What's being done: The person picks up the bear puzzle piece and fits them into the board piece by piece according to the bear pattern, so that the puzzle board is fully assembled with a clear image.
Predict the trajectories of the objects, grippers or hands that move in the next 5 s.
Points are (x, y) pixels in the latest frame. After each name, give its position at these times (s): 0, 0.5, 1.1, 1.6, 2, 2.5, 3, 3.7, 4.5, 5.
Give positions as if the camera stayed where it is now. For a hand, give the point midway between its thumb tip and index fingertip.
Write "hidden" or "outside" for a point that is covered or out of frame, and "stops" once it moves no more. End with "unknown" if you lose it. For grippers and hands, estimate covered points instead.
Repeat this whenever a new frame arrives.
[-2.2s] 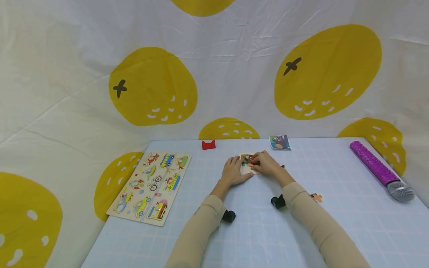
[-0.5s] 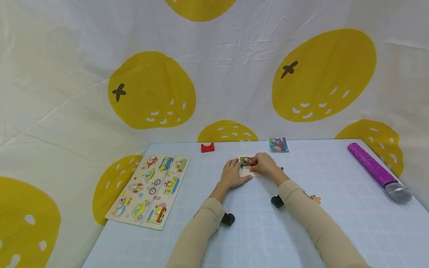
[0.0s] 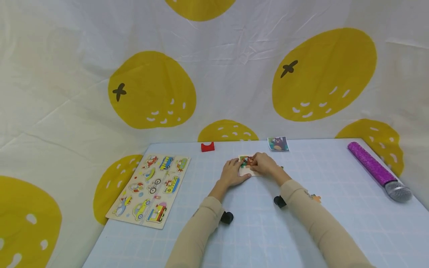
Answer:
teal and peach puzzle piece: (281, 168) (281, 168) (281, 168) (276, 163) (273, 158) (266, 159) (262, 161) (259, 163) stops
right hand: (251, 169) (275, 158) (284, 168) (278, 165) (275, 156) (269, 157) (265, 161) stops

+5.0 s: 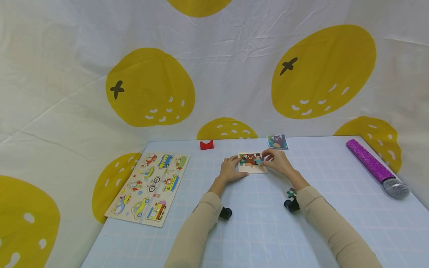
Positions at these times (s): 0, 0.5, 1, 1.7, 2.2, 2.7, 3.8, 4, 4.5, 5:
teal and peach puzzle piece: (258, 160) (254, 160) (249, 168) stops
teal and dark green puzzle piece: (292, 193) (292, 193) (292, 193) (292, 193) (292, 193) (292, 193) (290, 192) (281, 176) (267, 158) (262, 159)
right hand: (262, 160) (257, 161) (252, 170) (252, 171) (254, 172) (291, 166) (290, 192) (284, 175) (269, 158) (265, 160)

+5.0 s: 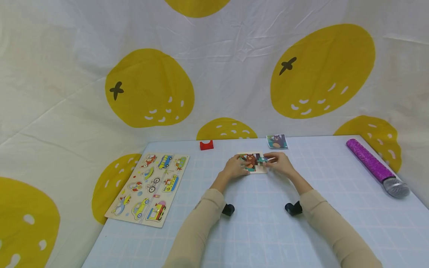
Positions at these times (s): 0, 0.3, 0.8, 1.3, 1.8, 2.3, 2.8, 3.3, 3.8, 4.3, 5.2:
teal and dark green puzzle piece: (261, 159) (262, 159) (261, 160) (260, 165) (259, 167) stops
right hand: (265, 160) (264, 162) (264, 160) (261, 164) (260, 172) (257, 170) (257, 169) (257, 169) (261, 169) (307, 182) (317, 203)

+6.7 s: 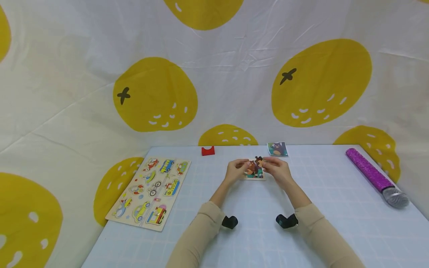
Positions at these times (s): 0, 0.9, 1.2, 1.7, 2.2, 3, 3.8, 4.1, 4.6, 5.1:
orange and brown puzzle piece: (259, 162) (258, 166) (259, 164) (257, 159) (256, 157) (256, 156) (254, 155) stops
left hand: (249, 163) (243, 169) (245, 175) (243, 175) stops
right hand: (264, 162) (261, 165) (263, 163) (261, 159) (259, 155) (256, 154) stops

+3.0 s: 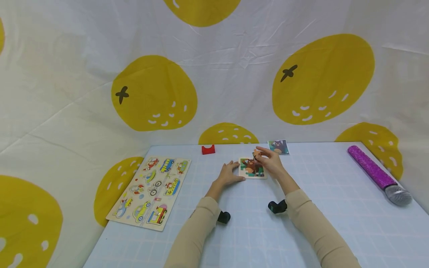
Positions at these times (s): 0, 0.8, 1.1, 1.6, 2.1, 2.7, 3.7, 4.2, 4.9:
orange and brown puzzle piece: (257, 154) (254, 154) (253, 152) (252, 153) (252, 154) (244, 168) (247, 164) (246, 163) (248, 156)
right hand: (257, 152) (256, 151) (256, 153) (256, 150) (255, 152) (244, 167) (246, 162) (246, 162) (250, 154)

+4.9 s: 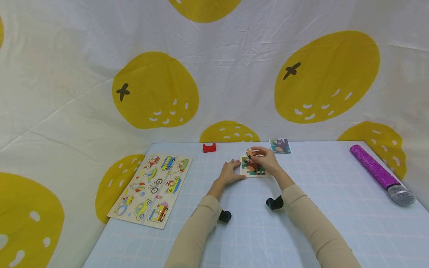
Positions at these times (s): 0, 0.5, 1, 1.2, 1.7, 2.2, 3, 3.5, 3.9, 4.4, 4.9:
orange and brown puzzle piece: (250, 154) (253, 151) (258, 153) (261, 158) (261, 163) (261, 163) (261, 165) (261, 165) (262, 164) (253, 170) (252, 169)
right hand: (252, 153) (256, 149) (261, 152) (264, 157) (263, 164) (262, 164) (262, 166) (262, 166) (265, 165) (254, 170) (254, 171)

